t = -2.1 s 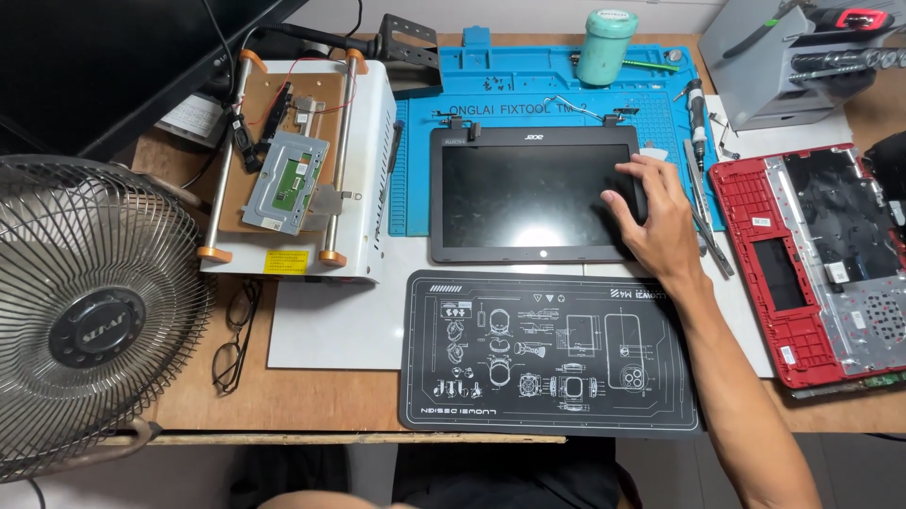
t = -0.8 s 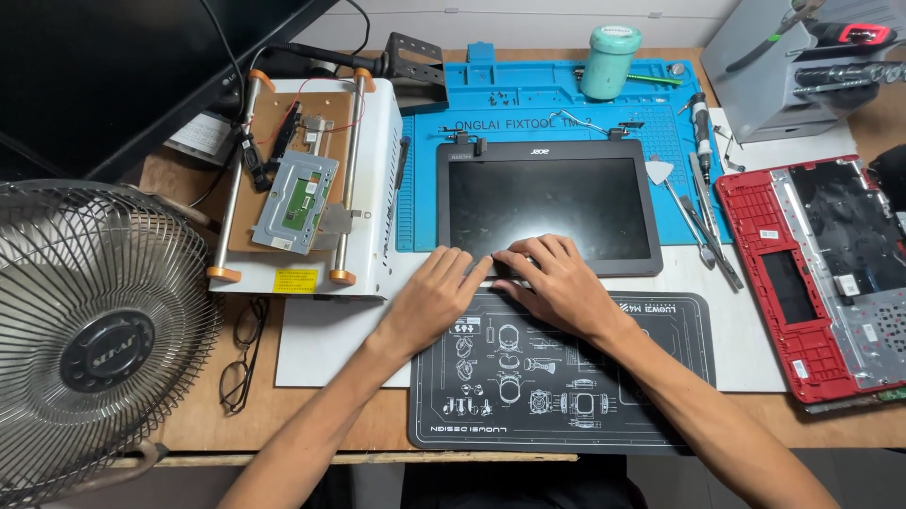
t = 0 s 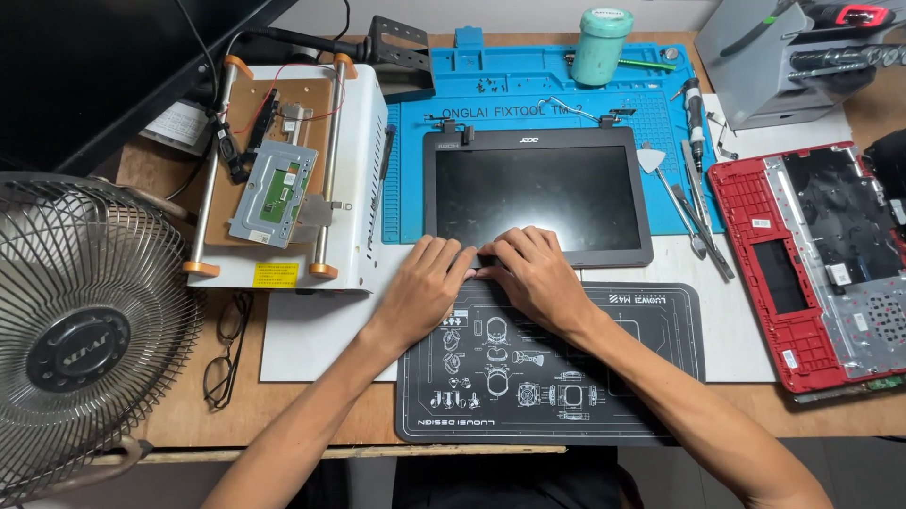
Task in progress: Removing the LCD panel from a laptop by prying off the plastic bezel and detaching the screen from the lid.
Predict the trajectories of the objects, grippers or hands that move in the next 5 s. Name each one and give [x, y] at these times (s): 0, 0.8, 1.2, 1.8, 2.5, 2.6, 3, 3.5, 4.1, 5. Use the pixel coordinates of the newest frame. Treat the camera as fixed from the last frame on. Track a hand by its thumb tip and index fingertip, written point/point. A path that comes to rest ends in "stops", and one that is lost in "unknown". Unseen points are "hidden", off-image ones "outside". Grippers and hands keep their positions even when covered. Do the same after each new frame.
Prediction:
left hand: [465, 267]/[472, 251] [472, 268]/[472, 255] [471, 267]/[472, 255] [472, 268]/[471, 252] [459, 258]/[461, 242] [456, 256]/[458, 241] [457, 258]/[457, 242] [487, 261]/[486, 240] [491, 258]/[488, 247] [492, 258]/[491, 245]
right hand: [482, 268]/[485, 253] [482, 272]/[484, 254] [490, 273]/[494, 247] [495, 272]/[497, 248] [504, 264]/[505, 243] [504, 263]/[506, 243] [503, 262]/[506, 244] [501, 261]/[506, 245] [520, 262]/[521, 244] [525, 261]/[525, 244]

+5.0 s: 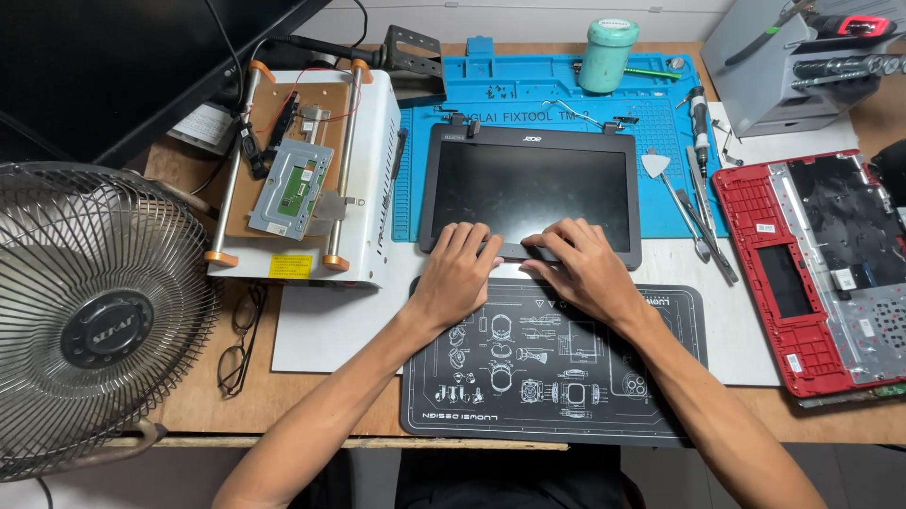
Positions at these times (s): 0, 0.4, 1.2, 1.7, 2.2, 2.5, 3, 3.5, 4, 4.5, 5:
left hand: [497, 257]/[496, 245] [497, 258]/[497, 245] [497, 258]/[496, 246] [498, 258]/[497, 246] [503, 259]/[502, 242] [506, 258]/[507, 243] [501, 255]/[500, 243] [499, 255]/[500, 243] [516, 257]/[515, 243] stops

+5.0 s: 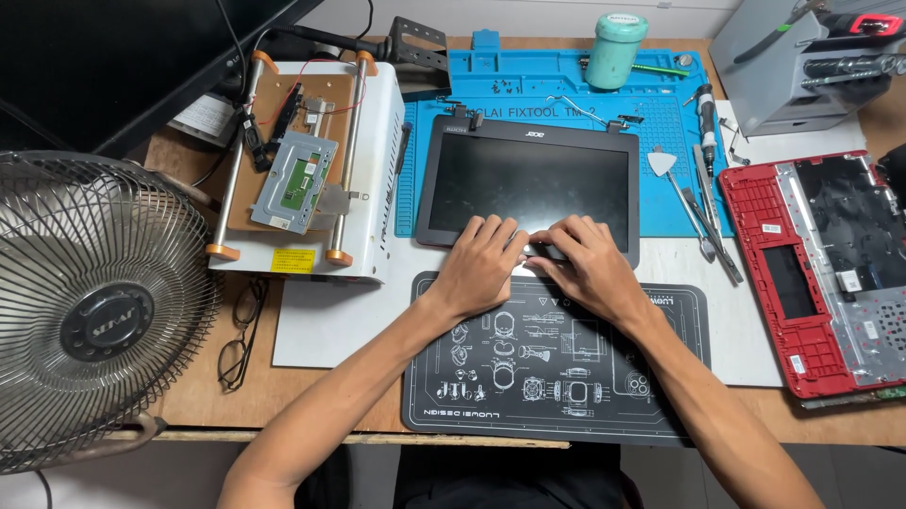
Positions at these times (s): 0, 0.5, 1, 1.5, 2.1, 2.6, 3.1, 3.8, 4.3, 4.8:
Acer laptop lid with LCD screen and black bezel: [529, 189] [530, 190] [529, 190] [529, 191] [532, 189] [531, 189] [531, 189] [538, 179] [564, 175] [567, 174]
left hand: [522, 253]/[521, 239] [521, 254]/[520, 240] [523, 256]/[523, 241] [526, 255]/[525, 240] [526, 257]/[525, 238] [524, 259]/[523, 238] [528, 255]/[528, 240] [529, 245]/[530, 227] [433, 202]/[451, 176] [441, 198]/[458, 174]
right hand: [534, 260]/[536, 242] [533, 259]/[535, 242] [530, 260]/[534, 244] [530, 259]/[534, 244] [535, 261]/[536, 240] [536, 259]/[540, 242] [535, 256]/[540, 240] [564, 234]/[561, 227] [609, 207]/[609, 204] [611, 207]/[613, 203]

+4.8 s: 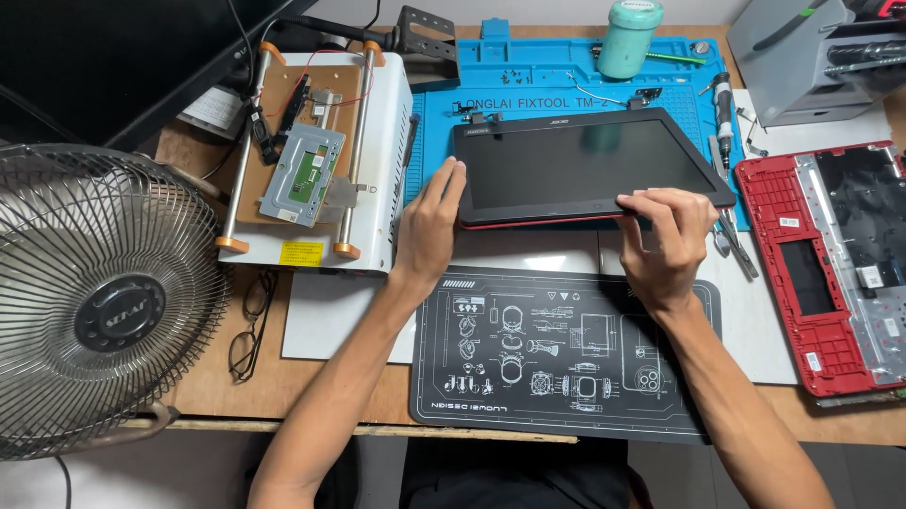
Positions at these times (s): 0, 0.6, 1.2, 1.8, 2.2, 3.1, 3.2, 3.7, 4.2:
Acer laptop lid with LCD screen and black bezel: [576, 167] [579, 167] [566, 173] [552, 185] [552, 187] stops
left hand: [448, 191]/[465, 167] [455, 203]/[478, 184] [526, 238]/[520, 210] [507, 248]/[507, 234] [511, 248]/[505, 234] [521, 257]/[520, 237] [522, 252]/[522, 238] [516, 253]/[523, 238] [577, 258]/[573, 250]
right hand: [621, 200]/[624, 197] [625, 200]/[628, 196] [598, 222]/[597, 214] [549, 251]/[553, 235] [545, 252]/[553, 236] [543, 255]/[551, 240] [539, 257]/[548, 241] [586, 263]/[591, 249] [587, 264]/[594, 250]

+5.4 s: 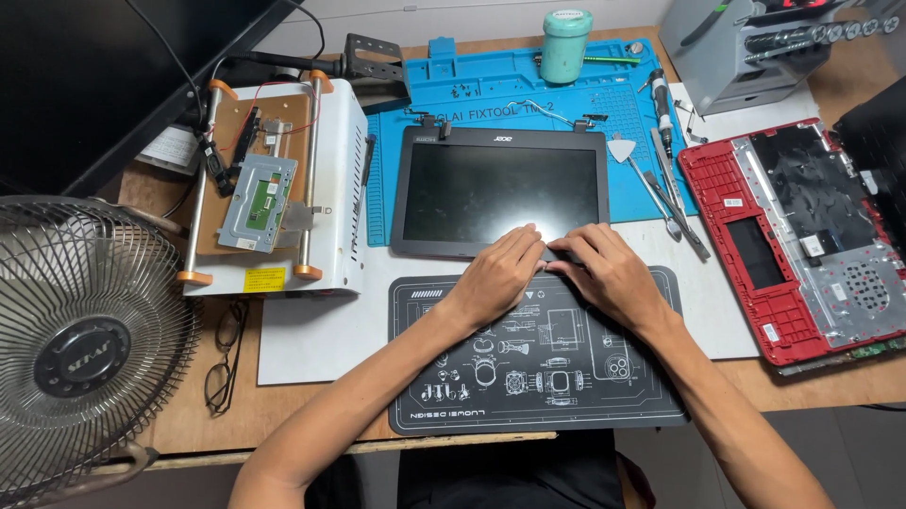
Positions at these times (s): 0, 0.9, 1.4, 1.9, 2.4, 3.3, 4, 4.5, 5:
left hand: [544, 261]/[541, 246] [550, 262]/[545, 244] [550, 263]/[543, 245] [554, 260]/[549, 246] [556, 261]/[547, 248] [563, 264]/[558, 248] [561, 263]/[558, 246] [574, 261]/[573, 244] [575, 262]/[568, 249]
right hand: [552, 261]/[553, 246] [555, 262]/[557, 248] [559, 265]/[559, 248] [561, 261]/[559, 247] [561, 264]/[560, 249] [570, 262]/[572, 248] [577, 266]/[579, 247] stops

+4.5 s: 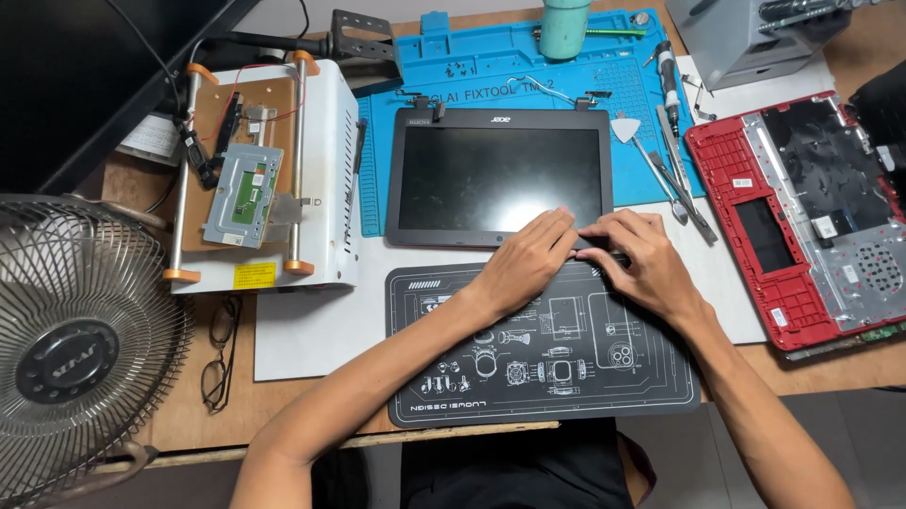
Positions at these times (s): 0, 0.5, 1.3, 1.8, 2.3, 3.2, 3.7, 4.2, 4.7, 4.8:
Acer laptop lid with LCD screen and black bezel: [500, 178] [499, 178] [501, 179] [500, 180] [498, 179] [517, 186] stops
left hand: [577, 248]/[575, 230] [577, 249]/[570, 236] [575, 247]/[570, 229] [572, 247]/[571, 230] [513, 245]/[508, 224] [478, 262]/[469, 245] [448, 274]/[444, 252] [453, 273]/[431, 251] [427, 226]/[421, 204] [423, 225]/[423, 200]
right hand: [580, 252]/[583, 236] [582, 251]/[583, 235] [604, 219]/[609, 203] [597, 220]/[611, 188] [581, 245]/[586, 232] [540, 258]/[544, 236] [483, 265]/[483, 248] stops

